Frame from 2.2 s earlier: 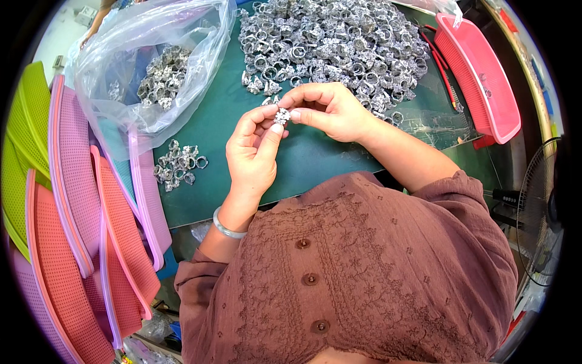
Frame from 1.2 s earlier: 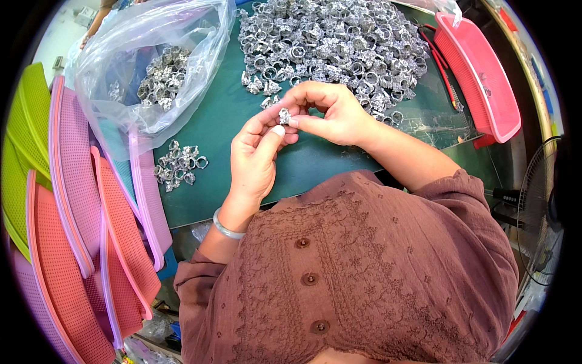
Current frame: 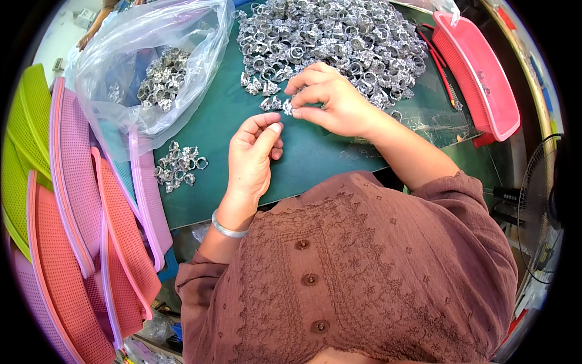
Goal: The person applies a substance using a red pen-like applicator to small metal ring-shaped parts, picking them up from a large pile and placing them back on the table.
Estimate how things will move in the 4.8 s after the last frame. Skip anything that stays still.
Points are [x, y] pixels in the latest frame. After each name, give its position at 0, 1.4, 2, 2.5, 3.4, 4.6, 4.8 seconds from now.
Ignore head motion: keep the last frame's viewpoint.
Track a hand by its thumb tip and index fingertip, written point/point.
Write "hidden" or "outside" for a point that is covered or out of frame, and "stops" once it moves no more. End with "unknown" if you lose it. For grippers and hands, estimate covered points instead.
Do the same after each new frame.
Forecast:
right hand: [301, 114]/[299, 107] [296, 124]/[295, 117] stops

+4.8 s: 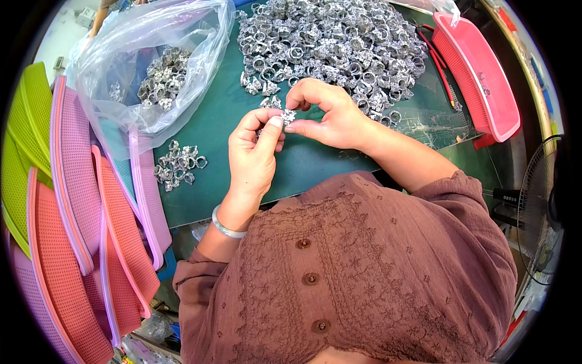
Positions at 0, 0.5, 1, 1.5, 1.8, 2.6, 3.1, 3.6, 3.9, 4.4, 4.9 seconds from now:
silver ornate ring: [288, 117] [282, 114] [260, 123] hidden hidden hidden hidden hidden hidden hidden hidden
silver ornate ring: hidden hidden [297, 92] [294, 99] [281, 108] [285, 110] [285, 111] stops
left hand: [276, 116]/[282, 114] [287, 124]/[283, 103] [264, 128]/[263, 106] [268, 120]/[272, 116] [276, 111]/[279, 110] unknown
right hand: [294, 127]/[292, 108] [295, 124]/[288, 102] [303, 96]/[295, 83] [302, 104]/[294, 93] [291, 115]/[284, 101] [293, 121]/[284, 99] [294, 120]/[286, 100] [293, 121]/[286, 101] [292, 120]/[288, 101] [293, 117]/[288, 106] [293, 116]/[290, 109]

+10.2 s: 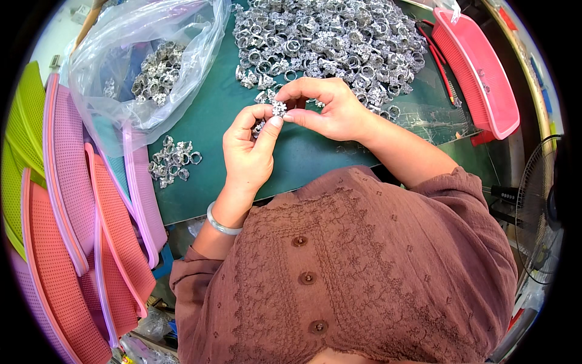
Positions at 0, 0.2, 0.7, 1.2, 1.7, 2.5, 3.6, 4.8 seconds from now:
silver ornate ring: [278, 108] [279, 111] [273, 113] [253, 133] hidden hidden hidden hidden
silver ornate ring: [270, 95] [270, 95] [270, 95] [270, 95] [268, 102] [270, 106] [270, 108] [272, 112]
left hand: [279, 119]/[277, 111] [278, 112]/[277, 108] [282, 122]/[273, 100] [241, 111]/[252, 110] [252, 113]/[259, 110] [262, 110]/[270, 112] unknown
right hand: [290, 116]/[280, 100] [291, 117]/[280, 99] [297, 103]/[281, 80] [293, 97]/[280, 87] [283, 102]/[281, 99] [282, 113]/[273, 98] [283, 116]/[273, 100] [291, 108]/[273, 85]

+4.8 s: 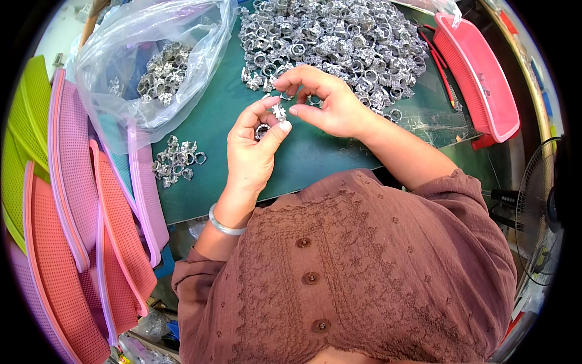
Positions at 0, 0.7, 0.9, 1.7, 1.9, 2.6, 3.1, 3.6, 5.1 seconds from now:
silver ornate ring: [279, 113] [264, 142] hidden hidden hidden hidden hidden hidden hidden
silver ornate ring: [286, 94] [286, 92] [279, 103] [276, 110] [276, 111] [278, 112] [278, 112] [279, 112] [235, 109]
left hand: [289, 126]/[278, 100] [261, 119]/[267, 117] [264, 118]/[271, 113] [268, 115]/[272, 112] [265, 116]/[272, 113] [266, 116]/[273, 114] [266, 116]/[274, 113] [265, 116]/[272, 114] [216, 108]/[232, 95]
right hand: [296, 110]/[278, 87] [300, 97]/[291, 92] [284, 102]/[282, 103] [287, 121]/[274, 103] [287, 121]/[273, 105] unknown

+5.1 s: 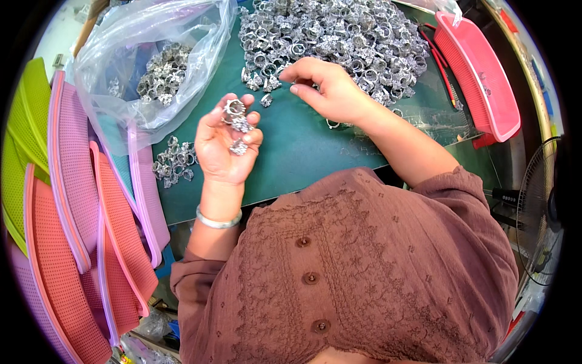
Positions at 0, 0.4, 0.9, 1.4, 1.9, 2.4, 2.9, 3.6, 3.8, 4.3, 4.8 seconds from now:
silver ornate ring: [266, 100] [265, 103] [272, 99] [277, 103] [277, 104] [279, 104] stops
left hand: [216, 109]/[231, 95] [151, 63]/[145, 59] [262, 111]/[266, 108] [271, 110]/[272, 109] [272, 113]/[274, 110] [272, 112]/[275, 107] stops
right hand: [295, 91]/[280, 78] [278, 104]/[264, 97] [282, 107]/[272, 102] [288, 114]/[280, 107] [287, 114]/[274, 96] [287, 115]/[278, 100] [287, 117]/[279, 100] stops

